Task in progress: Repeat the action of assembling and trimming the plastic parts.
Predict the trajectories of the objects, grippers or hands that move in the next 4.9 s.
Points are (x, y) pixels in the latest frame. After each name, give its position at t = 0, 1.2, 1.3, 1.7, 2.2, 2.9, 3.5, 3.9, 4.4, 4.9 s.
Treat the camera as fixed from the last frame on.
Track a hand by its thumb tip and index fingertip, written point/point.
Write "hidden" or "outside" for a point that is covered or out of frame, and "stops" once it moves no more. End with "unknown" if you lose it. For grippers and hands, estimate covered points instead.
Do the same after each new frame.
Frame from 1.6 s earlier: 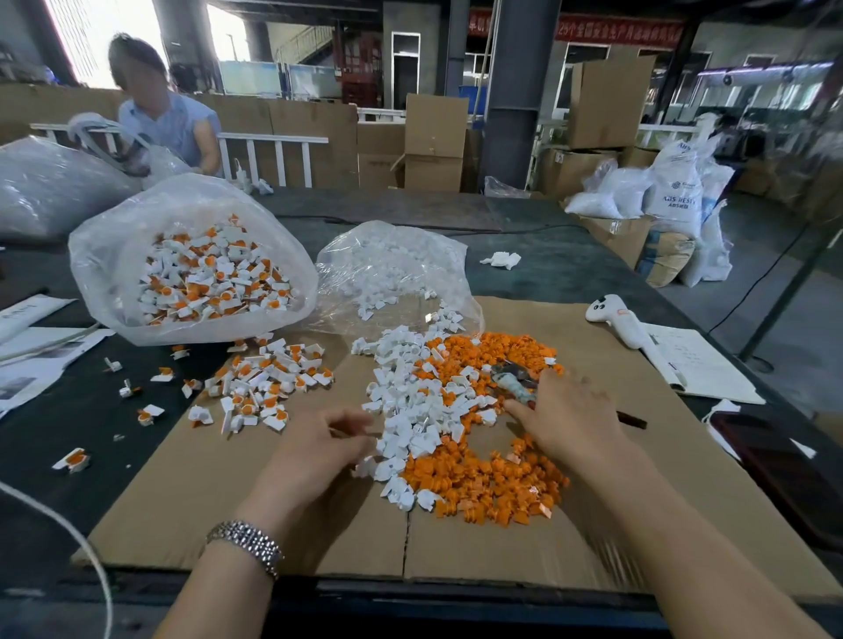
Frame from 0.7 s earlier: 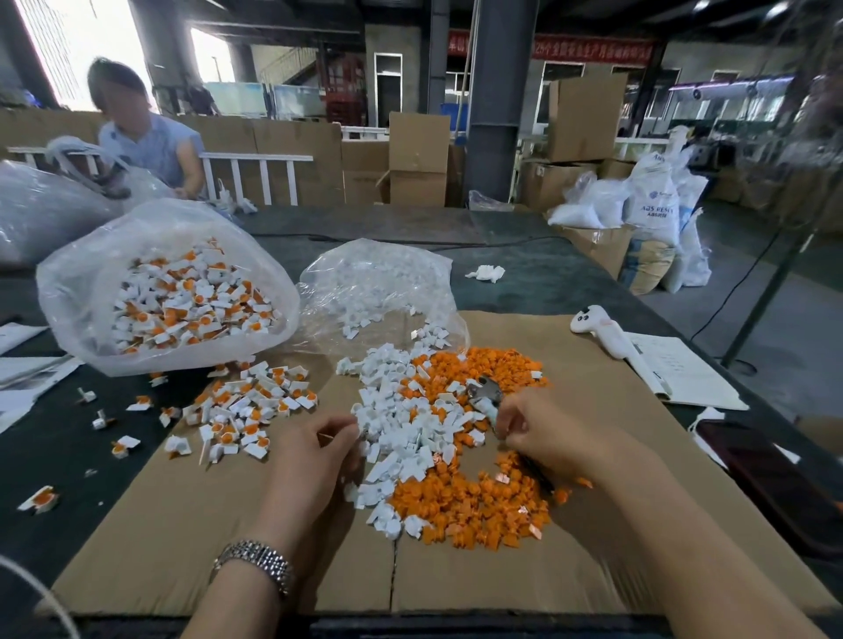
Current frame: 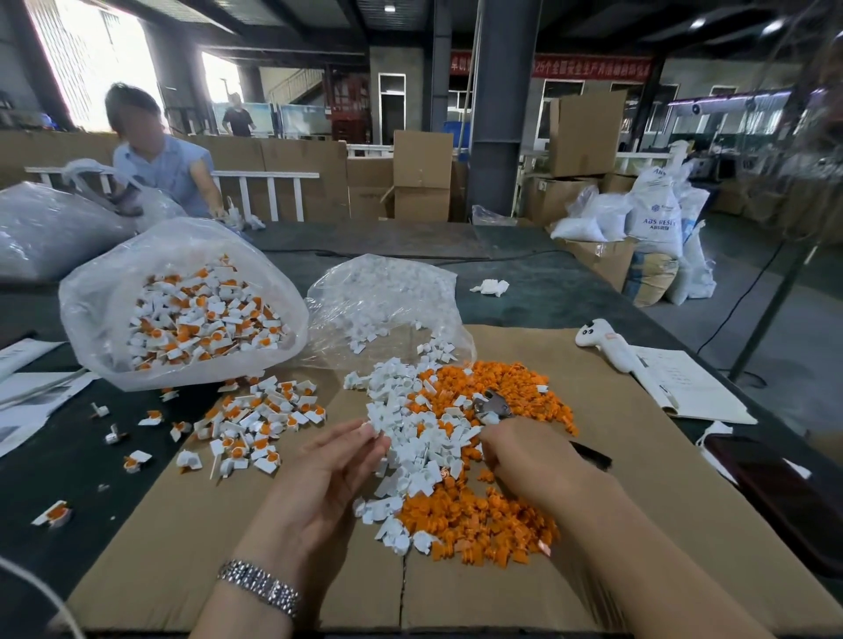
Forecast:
small white plastic part: (367, 428) (400, 430) (394, 423) (403, 430) (401, 427) (394, 423) (398, 434) (400, 427) (402, 430) (395, 420)
small orange plastic part: hidden (404, 416) (403, 419) (411, 418) (406, 418) (406, 414) (410, 429) (410, 429) (412, 433) (403, 419)
left hand: (372, 438)/(375, 431) (394, 439)/(395, 432) (398, 447)/(395, 432) (408, 447)/(398, 422) (410, 438)/(401, 414) (402, 428)/(399, 408) (402, 439)/(404, 425) (404, 441)/(398, 437) (409, 438)/(403, 430) (399, 426)/(391, 416)
right hand: (515, 450)/(501, 455) (413, 413)/(413, 407) (412, 416)/(412, 408) (418, 413)/(416, 410) (410, 413)/(407, 408) (406, 419)/(400, 401) (413, 438)/(406, 418) (413, 438)/(409, 419) (429, 428)/(431, 401) (502, 438)/(530, 427)

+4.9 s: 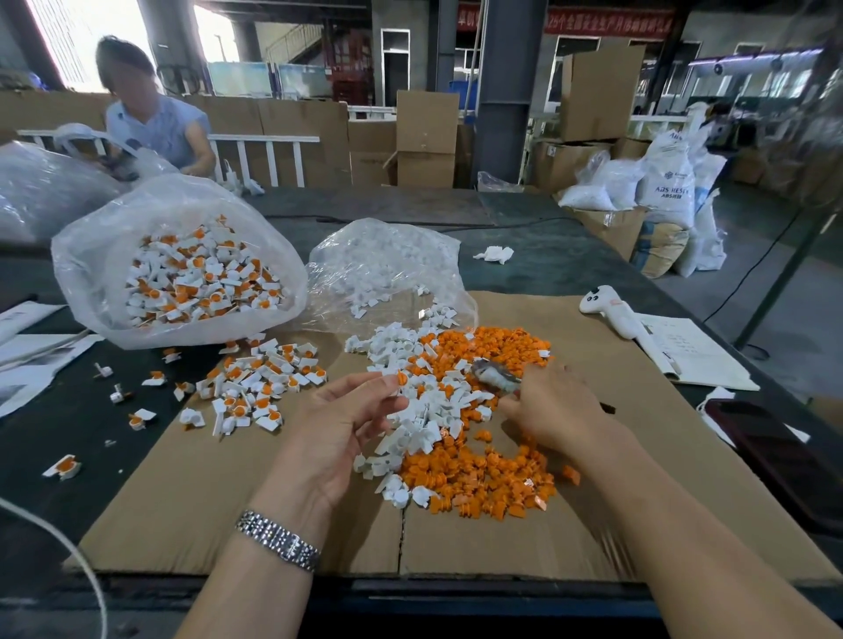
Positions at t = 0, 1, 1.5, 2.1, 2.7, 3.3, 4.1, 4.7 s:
cutting pliers with red and black handles: (508, 383) (425, 391) (465, 377) (510, 391) (530, 393) stops
small white plastic part: (394, 378) (379, 357) (365, 369) (316, 378) stops
small orange plastic part: (402, 378) (389, 357) (371, 371) (320, 373) stops
small white plastic part: hidden hidden hidden hidden (369, 385) (394, 390) (391, 392) (392, 385)
left hand: (397, 382)/(391, 375) (386, 367)/(382, 367) (359, 372)/(361, 369) (376, 416)/(379, 409) (369, 400)/(371, 388) (394, 405)/(402, 384) (394, 395)/(394, 388) (392, 396)/(391, 385)
right hand: (502, 400)/(530, 390) (394, 393)/(420, 433) (438, 376)/(456, 419) (491, 398)/(524, 376) (472, 434)/(477, 423) (408, 375)/(408, 375) (407, 395)/(398, 375) (408, 392)/(402, 366)

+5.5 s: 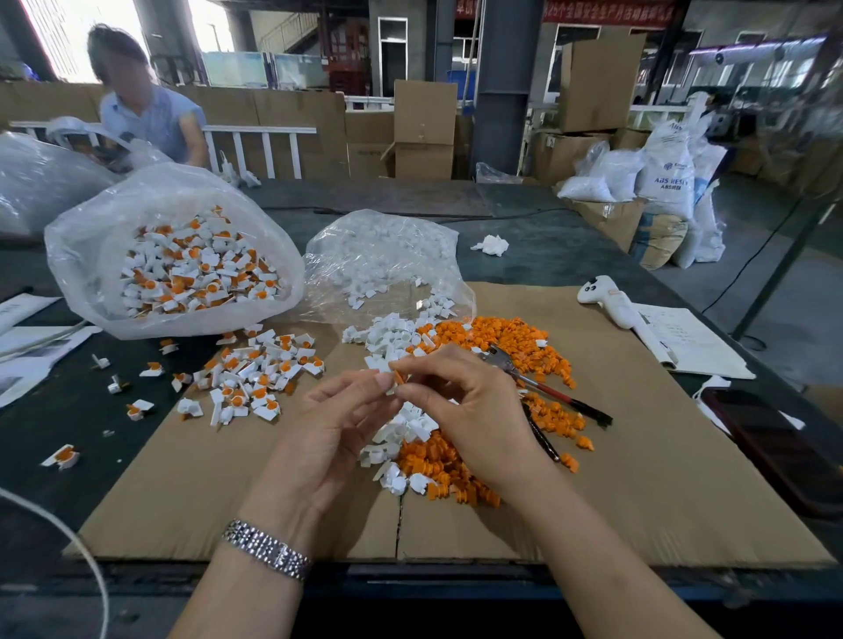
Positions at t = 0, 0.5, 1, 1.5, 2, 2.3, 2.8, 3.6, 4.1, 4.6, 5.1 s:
cutting pliers with red and black handles: (524, 381) (524, 381) (524, 381) (515, 387) (509, 345) (447, 380) (429, 389) (420, 397) (483, 364) (508, 380) (525, 384)
small white plastic part: (390, 383) (395, 372) (393, 375) (393, 381) (385, 355) (382, 342) (375, 348) (376, 359) (369, 366) hidden hidden
small orange plastic part: (398, 377) (404, 371) (406, 379) (400, 379) (393, 353) (392, 344) (384, 352) (386, 360) (377, 367) hidden hidden
left hand: (389, 383)/(391, 377) (395, 379)/(395, 376) (401, 382)/(395, 381) (399, 387)/(394, 382) (389, 360)/(385, 357) (388, 348)/(386, 347) (381, 351)/(376, 353) (381, 366)/(379, 370) (361, 367)/(363, 366) (361, 444)/(362, 420) (358, 408)/(369, 398)
right hand: (402, 384)/(395, 363) (407, 385)/(401, 344) (407, 387)/(400, 364) (507, 411)/(536, 395) (490, 354)/(499, 372) (422, 385)/(421, 399) (405, 397)/(405, 412) (392, 398)/(413, 440) (453, 365)/(472, 401) (483, 386)/(519, 370) (451, 410)/(472, 403)

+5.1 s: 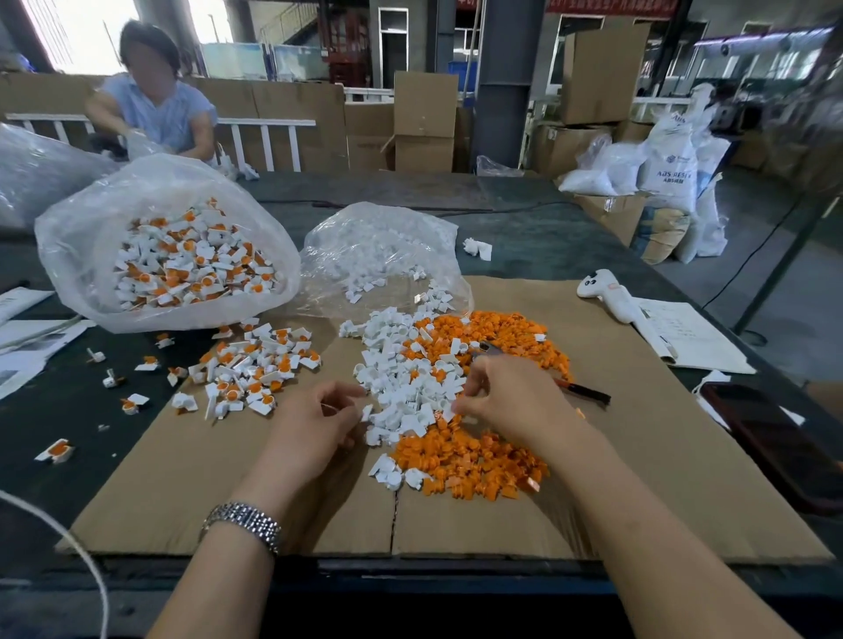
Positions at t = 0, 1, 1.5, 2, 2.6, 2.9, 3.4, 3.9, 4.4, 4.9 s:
cutting pliers with red and black handles: (507, 360) (507, 360) (507, 360) (507, 360) (507, 360) (507, 360) (510, 379) (473, 355) (417, 376) (416, 387)
small white plastic part: hidden (385, 378) (390, 367) (377, 367) (385, 382) (388, 383) (378, 375) (370, 354) (370, 347) (369, 355)
small orange plastic part: hidden (397, 370) (394, 357) (389, 364) (394, 375) (398, 380) (387, 375) (381, 355) (381, 348) (381, 359)
left hand: (354, 403)/(365, 392) (383, 396)/(389, 374) (393, 370)/(390, 358) (377, 382)/(385, 364) (387, 380)/(388, 376) (393, 389)/(388, 387) (384, 382)/(378, 378) (380, 363)/(379, 360) (375, 354)/(374, 356) (375, 365)/(373, 366)
right hand: (448, 405)/(469, 397) (407, 364)/(404, 368) (399, 351)/(402, 361) (396, 370)/(387, 348) (399, 381)/(397, 365) (399, 388)/(397, 372) (499, 397)/(529, 375) (465, 377)/(465, 391) (404, 385)/(413, 411) (393, 396)/(417, 433)

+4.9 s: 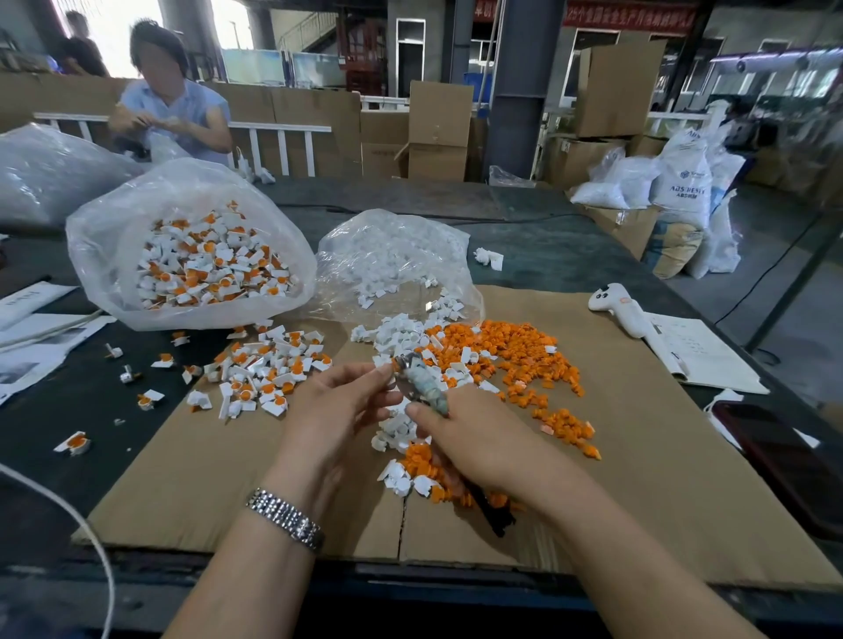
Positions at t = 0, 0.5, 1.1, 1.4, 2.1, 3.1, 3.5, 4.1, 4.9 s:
cutting pliers with red and black handles: (432, 395) (520, 378) (533, 387) (533, 387) (533, 387) (533, 387) (533, 387) (509, 385) (435, 369)
small white plastic part: (383, 361) (349, 377) stops
small orange plastic part: (394, 365) (349, 368) stops
small white plastic part: hidden hidden hidden (375, 401) (390, 384) (391, 387) (388, 379) (378, 379) (372, 347)
small orange plastic part: hidden hidden hidden hidden (407, 376) (402, 385) (398, 381) (387, 382) (384, 347)
left hand: (388, 371)/(385, 372) (381, 414)/(372, 406) (366, 409)/(369, 409) (381, 414)/(380, 395) (392, 393)/(399, 378) (390, 399)/(397, 384) (394, 385)/(388, 379) (387, 391)/(379, 384) (381, 354)/(383, 351)
right hand: (405, 403)/(427, 440) (499, 388)/(536, 377) (474, 427)/(470, 423) (481, 425)/(469, 421) (415, 370)/(411, 368) (404, 389)/(400, 373) (399, 383)/(396, 363) (490, 397)/(527, 377) (414, 383)/(436, 408)

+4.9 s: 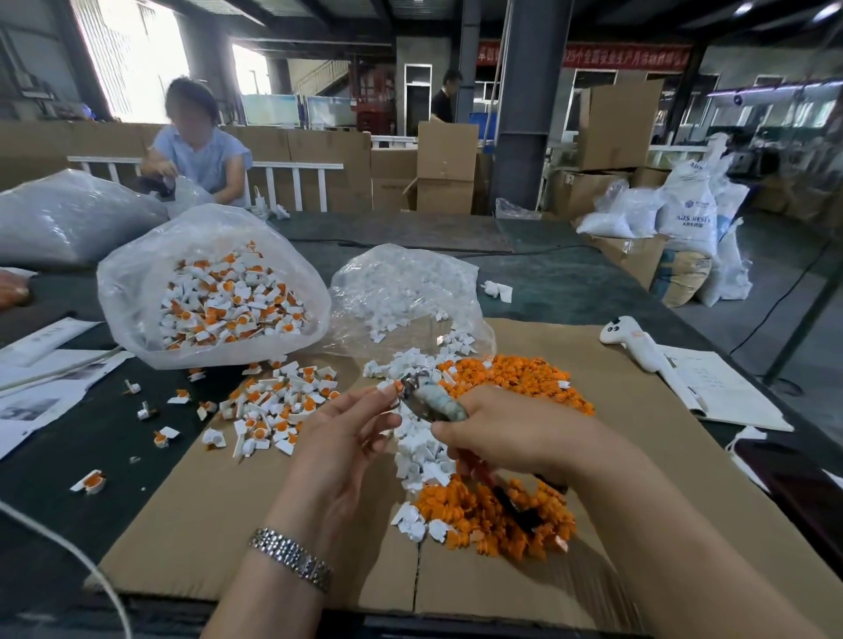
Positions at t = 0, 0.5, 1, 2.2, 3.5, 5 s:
cutting pliers with red and black handles: (450, 412) (434, 423) (454, 411) (540, 427) stops
small white plastic part: (386, 386) (385, 399) (382, 396) (363, 414) hidden hidden
small orange plastic part: (398, 386) (395, 399) (391, 396) (359, 405) stops
small white plastic part: hidden hidden hidden hidden (397, 439) (411, 424)
small orange plastic part: hidden hidden hidden hidden (452, 436) (421, 427)
left hand: (395, 394)/(397, 391) (393, 405)/(390, 409) (385, 405)/(388, 407) (417, 466)/(418, 453) (401, 443)/(402, 427) (422, 443)/(420, 414)
right hand: (429, 424)/(451, 450) (400, 424)/(439, 460) (422, 410)/(459, 455) (466, 459)/(463, 450) (455, 430)/(445, 419) (427, 420)/(418, 408)

